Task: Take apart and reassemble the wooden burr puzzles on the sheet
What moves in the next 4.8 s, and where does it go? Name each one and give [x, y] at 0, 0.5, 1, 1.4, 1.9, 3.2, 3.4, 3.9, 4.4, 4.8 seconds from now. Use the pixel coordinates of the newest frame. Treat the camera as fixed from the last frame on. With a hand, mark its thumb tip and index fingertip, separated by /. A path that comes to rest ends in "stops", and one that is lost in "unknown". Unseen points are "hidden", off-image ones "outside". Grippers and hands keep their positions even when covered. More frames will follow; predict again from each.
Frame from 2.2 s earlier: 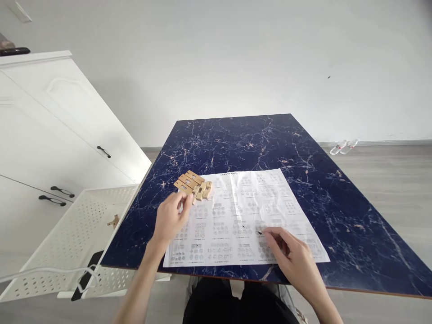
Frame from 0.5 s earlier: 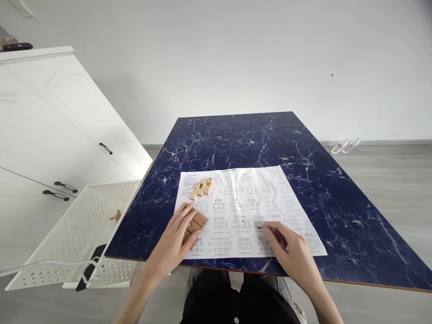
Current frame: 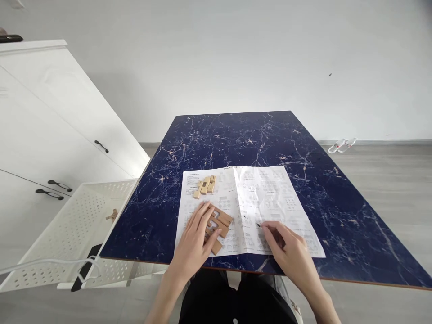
flat slotted wooden puzzle piece: [223, 216] [218, 216] [216, 215] [217, 215] [234, 207] [227, 225] [228, 225] [225, 222] stops
flat slotted wooden puzzle piece: [214, 245] [207, 243] [208, 243] [213, 247] [205, 218] [216, 212] [216, 211] [223, 217] [227, 220] [231, 225]
left hand: [218, 231]/[217, 205] [201, 226]/[205, 209] [209, 228]/[200, 226] [212, 231]/[201, 239] [193, 212]/[198, 224] [211, 226]/[215, 209] [212, 228]/[216, 211] [219, 234]/[224, 215] [221, 236]/[228, 218] [225, 241]/[234, 225]
right hand: [263, 230]/[261, 231] [260, 230]/[258, 231] [224, 222]/[224, 217] [225, 221]/[227, 224] [242, 215]/[238, 223] [232, 229]/[227, 237] [233, 230]/[228, 237] [232, 231]/[228, 239] [232, 232]/[231, 243] [231, 231]/[235, 246]

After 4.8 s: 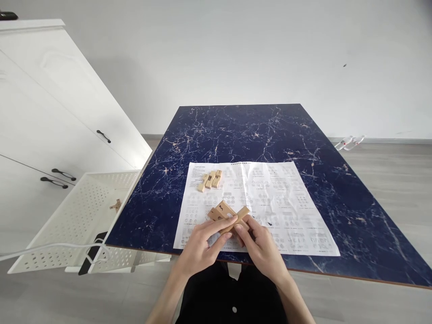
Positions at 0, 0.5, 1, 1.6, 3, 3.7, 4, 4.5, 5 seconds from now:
flat slotted wooden puzzle piece: [229, 212] [229, 211] [238, 203] [242, 201] [248, 198] [248, 198] [250, 199] [247, 203] [242, 212]
flat slotted wooden puzzle piece: [236, 218] [235, 220] [245, 214] [248, 213] [260, 205] [264, 206] [249, 221] [250, 221] [243, 223]
flat slotted wooden puzzle piece: [216, 215] [216, 215] [226, 224] [214, 226] [253, 217] [255, 215] [256, 213] [258, 218] [252, 220]
left hand: [230, 234]/[239, 218] [229, 234]/[233, 220] [216, 219]/[223, 210] [214, 228]/[210, 229] [240, 215]/[247, 217] [241, 213]/[252, 207] [237, 212]/[245, 202] [239, 213]/[235, 204] [237, 214]/[231, 207]
right hand: [236, 224]/[240, 239] [235, 224]/[234, 234] [246, 217]/[243, 229] [249, 215]/[243, 225] [260, 211]/[252, 228] [258, 213]/[260, 239] [259, 213]/[261, 239] [255, 219]/[254, 237] [250, 225]/[258, 250]

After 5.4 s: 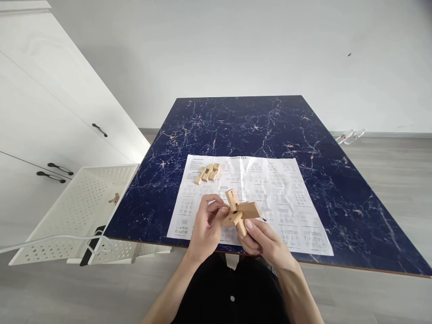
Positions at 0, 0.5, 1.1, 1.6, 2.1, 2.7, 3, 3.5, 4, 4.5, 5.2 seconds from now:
flat slotted wooden puzzle piece: [234, 206] [242, 206] [291, 171] stops
flat slotted wooden puzzle piece: [236, 217] [236, 206] [294, 165] stops
flat slotted wooden puzzle piece: [246, 212] [248, 199] [302, 170] stops
pale notched wooden block: [200, 176] [200, 176] [200, 176] [200, 176] [200, 176] [204, 187] [206, 192] [209, 202] [205, 205] [203, 197] [201, 196]
pale notched wooden block: [207, 173] [207, 173] [207, 173] [207, 173] [207, 173] [210, 169] [218, 184] [218, 203] stops
pale notched wooden block: [214, 172] [214, 172] [214, 172] [214, 172] [214, 172] [215, 171] [222, 188] [228, 206] [225, 210] [225, 217] [224, 217]
left hand: [227, 206]/[223, 206] [218, 199]/[219, 197] [216, 207]/[217, 209] [218, 207]/[218, 210] [215, 197]/[212, 188] [215, 176]/[208, 162] [221, 194]/[219, 178] [216, 219]/[212, 196] [204, 212]/[205, 204] [194, 199]/[196, 197] [200, 202]/[195, 204]
right hand: [244, 222]/[252, 243] [252, 211]/[259, 235] [292, 176]/[291, 190] [280, 200]/[284, 216] [275, 209]/[277, 224] [275, 209]/[277, 224] [275, 209]/[277, 223] [258, 213]/[259, 213] [233, 212]/[229, 204] [233, 220]/[232, 217] [232, 220]/[231, 215]

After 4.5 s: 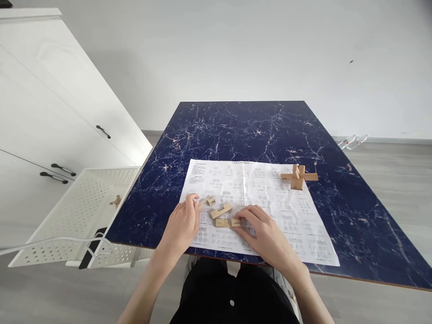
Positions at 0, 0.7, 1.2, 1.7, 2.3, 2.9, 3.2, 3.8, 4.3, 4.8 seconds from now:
pale notched wooden block: [206, 202] [204, 201] [227, 218] [250, 214] [243, 219] [238, 220] [233, 224] [235, 225] [233, 226] [232, 226]
pale notched wooden block: [228, 222] [227, 223] [224, 228] [228, 231] [210, 218] [224, 221] [227, 229] [229, 236] [231, 232] [231, 235]
left hand: [197, 204]/[199, 201] [203, 207]/[197, 209] [221, 222]/[218, 218] [227, 234]/[223, 228] [204, 201]/[218, 206] [232, 224]/[239, 218] [236, 231]/[242, 221] [232, 231]/[246, 230] [236, 235]/[250, 229] [236, 243]/[249, 250]
right hand: [236, 226]/[236, 223] [236, 226]/[234, 221] [235, 228]/[232, 213] [256, 219]/[251, 220] [252, 217]/[243, 225] [245, 222]/[239, 222] [240, 224]/[239, 222] [241, 226]/[243, 224] [240, 228]/[243, 228] [240, 221]/[245, 239]

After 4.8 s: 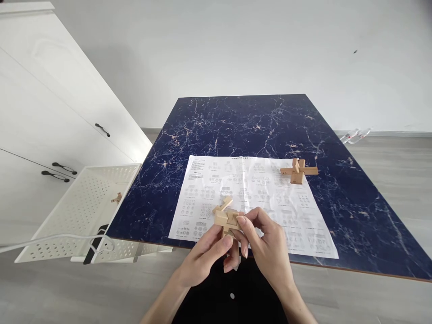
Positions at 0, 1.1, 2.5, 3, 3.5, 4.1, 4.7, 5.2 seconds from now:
pale notched wooden block: [229, 221] [229, 219] [199, 208] [211, 214] [223, 219] [217, 232] [264, 198] [317, 192]
pale notched wooden block: [226, 202] [226, 202] [226, 207] [231, 219] [232, 229] [223, 228] [268, 202] [318, 194]
pale notched wooden block: [229, 229] [230, 232] [205, 216] [215, 225] [226, 230] [217, 241] [263, 204] [311, 194]
left hand: [233, 236]/[247, 243] [236, 244]/[237, 208] [212, 222]/[202, 202] [225, 239]/[211, 204] [236, 250]/[227, 210] [225, 265]/[220, 214] [216, 223]/[214, 201] [213, 216]/[215, 208]
right hand: [238, 215]/[243, 233] [240, 210]/[249, 232] [224, 214]/[227, 200] [239, 219]/[227, 212] [233, 230]/[227, 215] [228, 231]/[233, 243] [269, 203]/[265, 229] [321, 198]/[317, 219]

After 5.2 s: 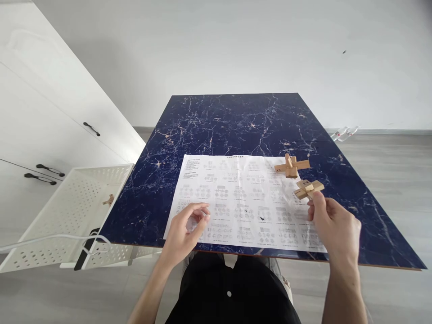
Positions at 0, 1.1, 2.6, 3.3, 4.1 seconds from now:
pale notched wooden block: [311, 192] [302, 188] stops
right hand: [314, 195]/[310, 215] [259, 212]/[268, 230] stops

